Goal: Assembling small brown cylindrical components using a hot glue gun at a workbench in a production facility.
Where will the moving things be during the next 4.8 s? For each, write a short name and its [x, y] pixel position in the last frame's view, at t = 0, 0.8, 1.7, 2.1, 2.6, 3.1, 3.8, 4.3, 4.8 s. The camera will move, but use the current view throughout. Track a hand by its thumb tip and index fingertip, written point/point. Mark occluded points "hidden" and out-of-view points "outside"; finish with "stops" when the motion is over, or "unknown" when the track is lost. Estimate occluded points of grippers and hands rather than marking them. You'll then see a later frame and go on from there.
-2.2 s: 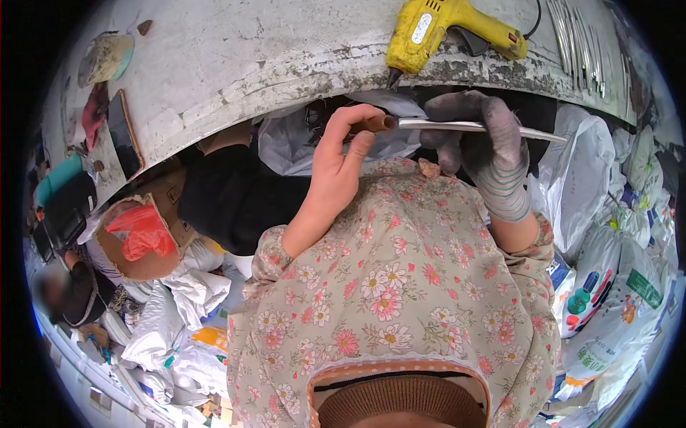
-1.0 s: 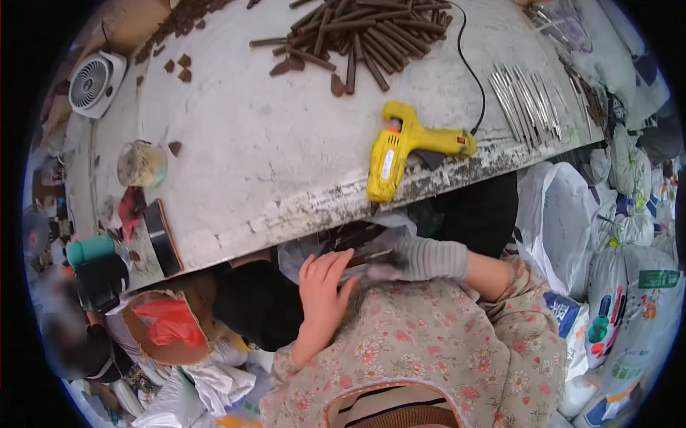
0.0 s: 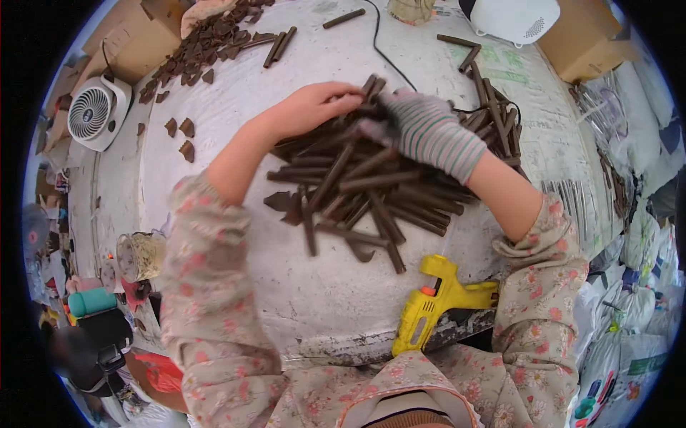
pile of brown tubes: [370, 171] [386, 191] stops
bunch of brown tubes: [280, 47] [285, 51] [416, 54] [418, 70] [338, 376] [330, 347] [301, 412] outside [322, 381]
small bunch of brown tubes: [461, 47] hidden [451, 74] [505, 81] hidden hidden hidden hidden hidden
left hand: [350, 98]/[354, 91] [284, 59]/[276, 50] [402, 55]/[411, 45] [387, 72]/[401, 57] [313, 341]/[322, 325] [323, 297]/[321, 282] [314, 340]/[295, 324] [288, 405]/[300, 392] [320, 336]/[303, 328]
right hand: [362, 127]/[384, 99] [476, 35]/[481, 32] [457, 80]/[457, 67] [493, 98]/[496, 82] [458, 97]/[450, 85] [343, 224]/[356, 159] [285, 364]/[283, 356] outside [536, 236]/[546, 226]

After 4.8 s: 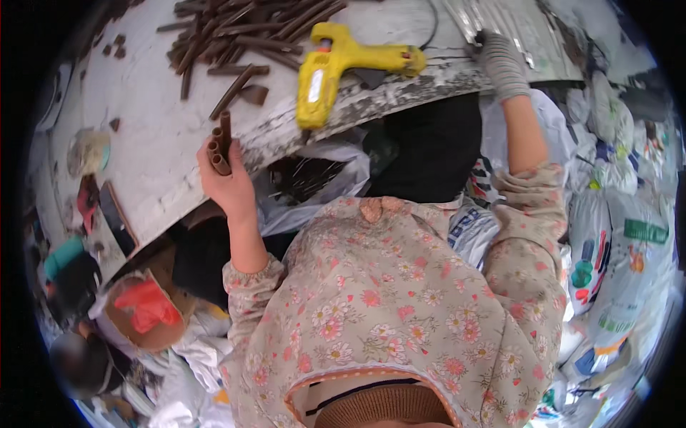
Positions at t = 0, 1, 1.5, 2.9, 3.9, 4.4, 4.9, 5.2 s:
bunch of brown tubes: [220, 148] [296, 166] [289, 186] [312, 219] [296, 178] [302, 166] [291, 180] [280, 192]
tapered metal rod: hidden [400, 69] [394, 78] [354, 178] hidden hidden hidden hidden
tapered metal rod: hidden hidden hidden hidden [401, 73] [398, 77] [392, 80] [378, 150]
left hand: [238, 139]/[222, 135] [317, 170]/[310, 161] [310, 187]/[298, 173] [309, 216]/[305, 193] [308, 181]/[309, 178] [313, 170]/[314, 165] [305, 180]/[302, 166] [300, 189]/[297, 171]
right hand: [475, 45]/[486, 41] [391, 74]/[390, 33] [373, 89]/[380, 40] [331, 186]/[338, 186] [384, 77]/[385, 32] [382, 71]/[380, 43] [374, 72]/[382, 42] [382, 126]/[333, 144]

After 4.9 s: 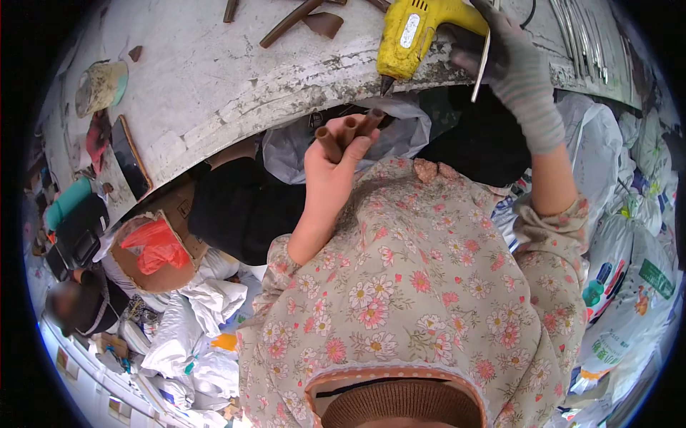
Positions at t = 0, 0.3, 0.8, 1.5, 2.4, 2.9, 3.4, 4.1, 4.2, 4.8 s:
bunch of brown tubes: [347, 135] [335, 147] [343, 161] [320, 165] [354, 127] [365, 117] [362, 127] [337, 144] [337, 145] [367, 177]
tapered metal rod: [486, 51] [482, 131] [469, 132] hidden hidden hidden hidden hidden hidden hidden
tapered metal rod: hidden hidden hidden hidden [572, 49] [495, 44] [499, 46] [464, 133] [462, 133] [432, 150]
left hand: [365, 137]/[362, 121] [360, 148]/[358, 126] [338, 161]/[341, 132] [333, 172]/[332, 144] [364, 133]/[363, 120] [375, 122]/[377, 114] [373, 134]/[371, 120] [356, 145]/[352, 127] [356, 146]/[351, 128] [375, 182]/[377, 157]
right hand: [468, 37]/[481, 8] [501, 109]/[420, 107] [452, 126]/[423, 116] [533, 44]/[538, 40] [548, 22]/[552, 16] [476, 50]/[495, 14] [498, 11]/[486, 11] [497, 99]/[419, 110] [490, 97]/[417, 113] [402, 149]/[398, 151]

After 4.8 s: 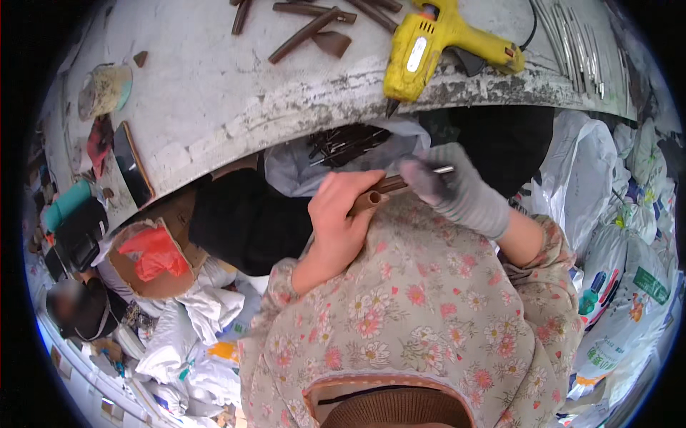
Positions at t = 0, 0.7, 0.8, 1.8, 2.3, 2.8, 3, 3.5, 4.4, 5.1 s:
yellow hot glue gun: [432, 39] [432, 39] [432, 39] [427, 41] [457, 38] stops
bunch of brown tubes: [369, 197] [349, 138] [344, 139] [380, 128] [368, 146] [360, 158] [362, 158] [377, 167] hidden hidden
tapered metal rod: hidden hidden hidden [490, 71] [489, 101] [467, 159] [464, 157] [413, 161] hidden hidden
bunch of brown tubes: hidden hidden hidden hidden hidden hidden hidden hidden [323, 14] [262, 84]
left hand: [376, 201]/[379, 178] [347, 147]/[350, 136] [348, 149]/[347, 135] [381, 139]/[380, 133] [368, 151]/[370, 134] [363, 165]/[360, 146] [360, 167]/[357, 145] [373, 180]/[369, 155] [316, 16]/[319, 1] [277, 85]/[245, 57]
right hand: [402, 172]/[398, 173] [552, 51]/[561, 49] [557, 52]/[567, 52] [479, 63]/[491, 24] [461, 86]/[477, 39] [479, 130]/[408, 138] [464, 133]/[404, 137] [393, 166]/[391, 161] [405, 7]/outside [320, 31]/[329, 14]

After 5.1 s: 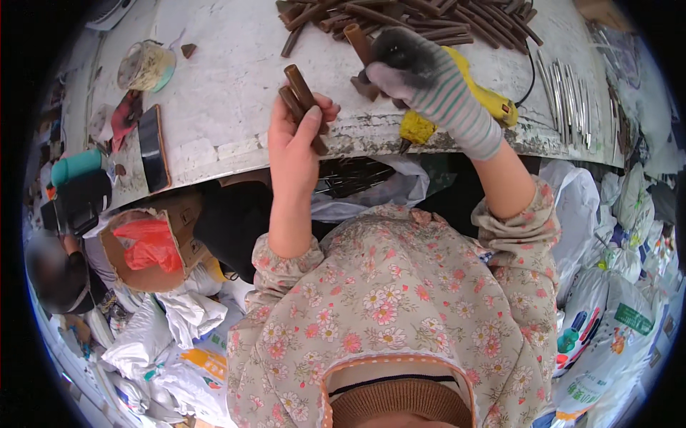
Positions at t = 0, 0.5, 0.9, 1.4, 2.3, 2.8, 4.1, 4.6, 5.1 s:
yellow hot glue gun: [456, 88] [456, 88] [456, 88] [456, 88] [456, 88] [456, 88] [439, 94] [445, 92] [445, 92]
bunch of brown tubes: [303, 105] [282, 125] [279, 108] [309, 130] [314, 104] [358, 176] [368, 177] [359, 186] [360, 199]
tapered metal rod: hidden hidden hidden hidden [547, 105] [551, 129] [484, 130] [493, 161] [466, 187]
left hand: [317, 108]/[292, 77] [296, 117]/[296, 102] [304, 101]/[294, 90] [346, 131]/[325, 104] [316, 110]/[314, 87] [371, 188]/[364, 166] [385, 191]/[379, 173] [370, 190]/[372, 172] [357, 198]/[368, 175]
right hand: [368, 73]/[374, 59] [367, 93]/[364, 72] [376, 59]/[385, 38] [486, 87]/[482, 72] [541, 111]/[547, 107] [577, 151]/[560, 128] [474, 115]/[485, 89] [501, 143]/[454, 140] [451, 163]/[417, 171]

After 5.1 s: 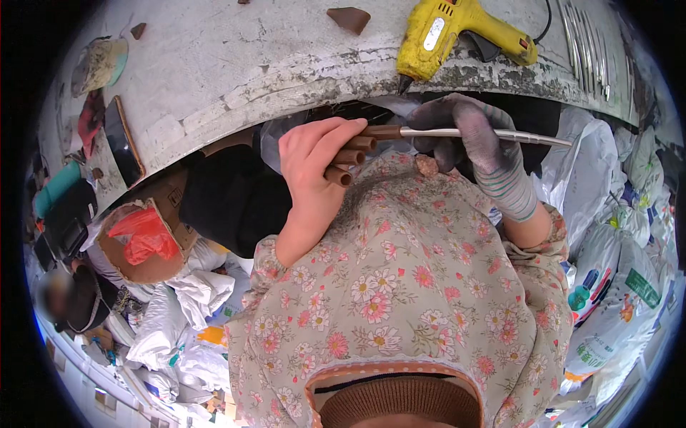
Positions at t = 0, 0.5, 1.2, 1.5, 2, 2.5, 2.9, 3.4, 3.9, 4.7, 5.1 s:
bunch of brown tubes: [353, 152] [361, 157] [347, 139] [345, 142] [333, 138] [362, 132] [361, 128] [362, 128] [351, 137] [355, 160] [341, 132]
tapered metal rod: [486, 134] [418, 132] hidden hidden hidden hidden hidden hidden hidden hidden hidden
tapered metal rod: hidden hidden hidden hidden hidden [586, 23] [507, 46] [504, 49] [489, 135] [416, 134] hidden
left hand: [349, 150]/[359, 122] [343, 162]/[363, 137] [363, 143]/[362, 116] [367, 145]/[362, 124] [353, 137]/[345, 113] [377, 140]/[369, 123] [378, 133]/[372, 121] [377, 133]/[371, 115] [371, 136]/[372, 116] [359, 155]/[368, 130] [352, 136]/[347, 113]
right hand: [465, 103]/[421, 113] [397, 130]/[398, 107] [555, 48]/[566, 49] [557, 55]/[567, 53] [557, 52]/[567, 53] [567, 7]/[568, 12] [476, 46]/[503, 21] [491, 50]/[500, 14] [530, 119]/[445, 106] [399, 143]/[406, 126] [566, 58]/[575, 59]

